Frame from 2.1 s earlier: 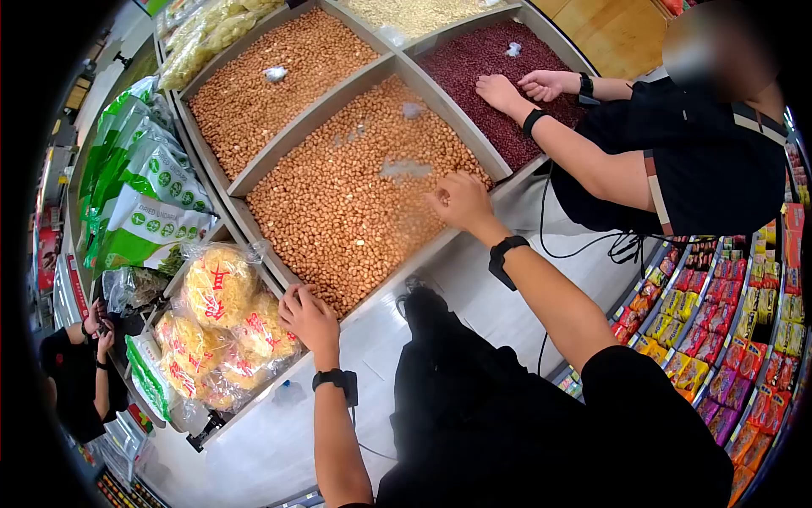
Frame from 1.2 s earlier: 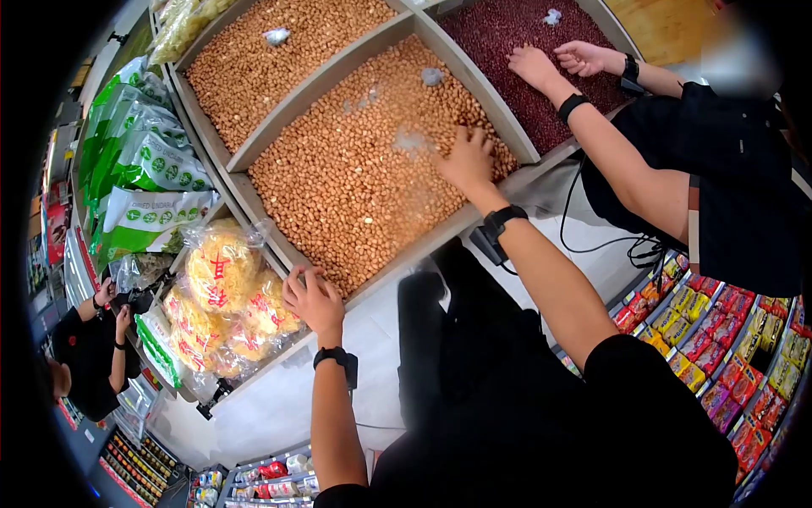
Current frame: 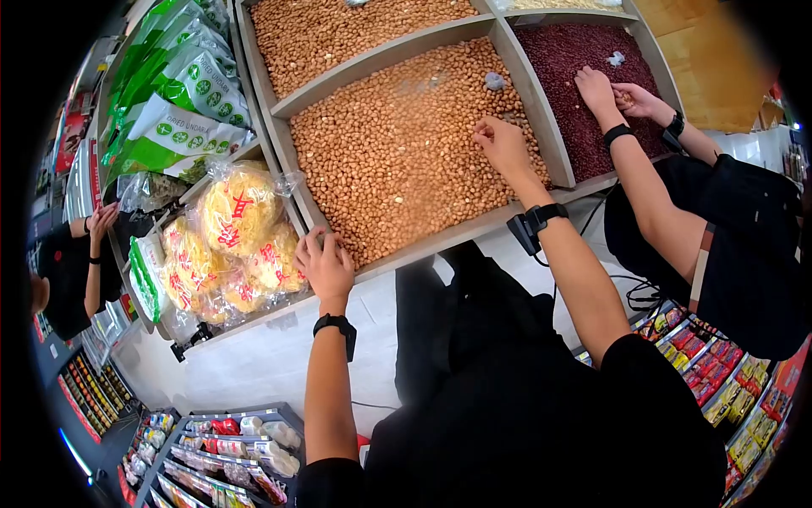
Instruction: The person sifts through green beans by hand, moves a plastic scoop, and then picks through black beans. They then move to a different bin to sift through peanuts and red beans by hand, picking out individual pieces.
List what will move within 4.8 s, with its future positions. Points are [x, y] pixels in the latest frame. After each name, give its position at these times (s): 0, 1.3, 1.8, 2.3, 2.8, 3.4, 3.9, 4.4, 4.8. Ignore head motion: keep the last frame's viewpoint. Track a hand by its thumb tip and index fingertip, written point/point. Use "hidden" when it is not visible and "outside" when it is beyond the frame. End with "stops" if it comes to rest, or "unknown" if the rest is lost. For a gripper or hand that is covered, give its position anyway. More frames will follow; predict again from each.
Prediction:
pale peanut kernel: hidden [402, 146] [416, 160] [431, 177] [449, 195] [419, 218] [389, 222] [361, 234] [274, 407]
left hand: [338, 246]/[338, 238] [338, 248]/[338, 240] [339, 248]/[340, 240] [348, 244]/[351, 237] [432, 218]/[429, 209] [417, 223]/[411, 209] [384, 225]/[383, 217] [358, 235]/[363, 223] [268, 401]/[261, 394]
right hand: [476, 132]/[478, 128] [400, 136]/[399, 127] [441, 152]/[444, 148] [470, 184]/[472, 184] [448, 195]/[455, 194] [418, 214]/[417, 214] [391, 225]/[387, 218] [389, 225]/[387, 213] [422, 211]/[426, 198]

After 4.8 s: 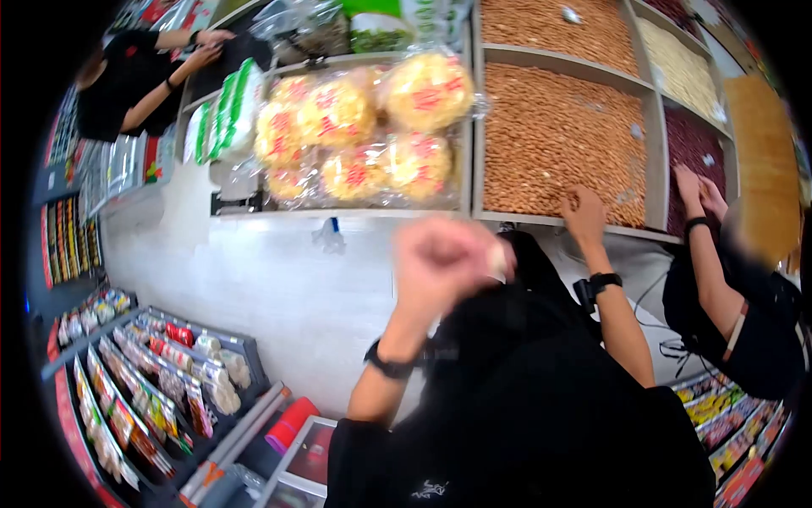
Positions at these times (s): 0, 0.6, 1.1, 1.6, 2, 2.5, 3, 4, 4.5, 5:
left hand: [493, 248]/[485, 237] outside unknown
right hand: [565, 195]/[570, 187] [567, 194]/[572, 197] [562, 206]/[567, 201] [560, 199]/[561, 196] [560, 212]/[556, 208] [562, 213]/[563, 207] [566, 207]/[561, 204] [576, 164]/[572, 155] [575, 159]/[578, 154] [569, 156]/[572, 157]

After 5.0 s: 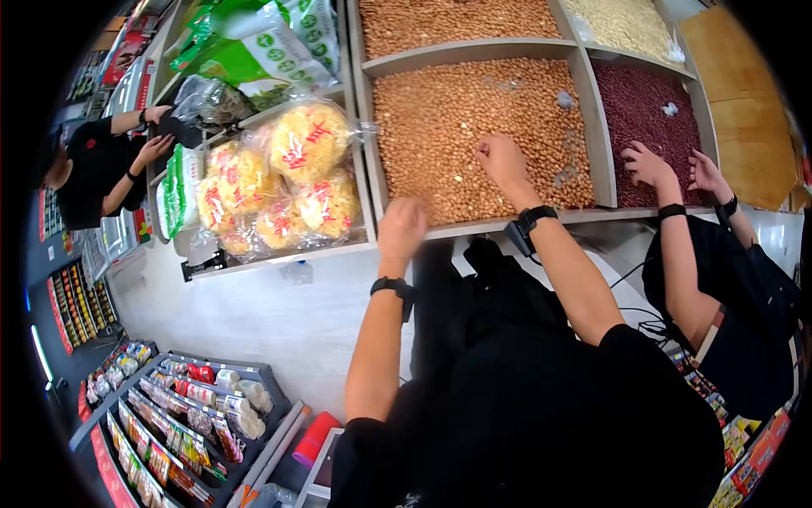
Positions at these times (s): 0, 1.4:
right hand: [478, 151]/[483, 152] [495, 176]/[500, 175]

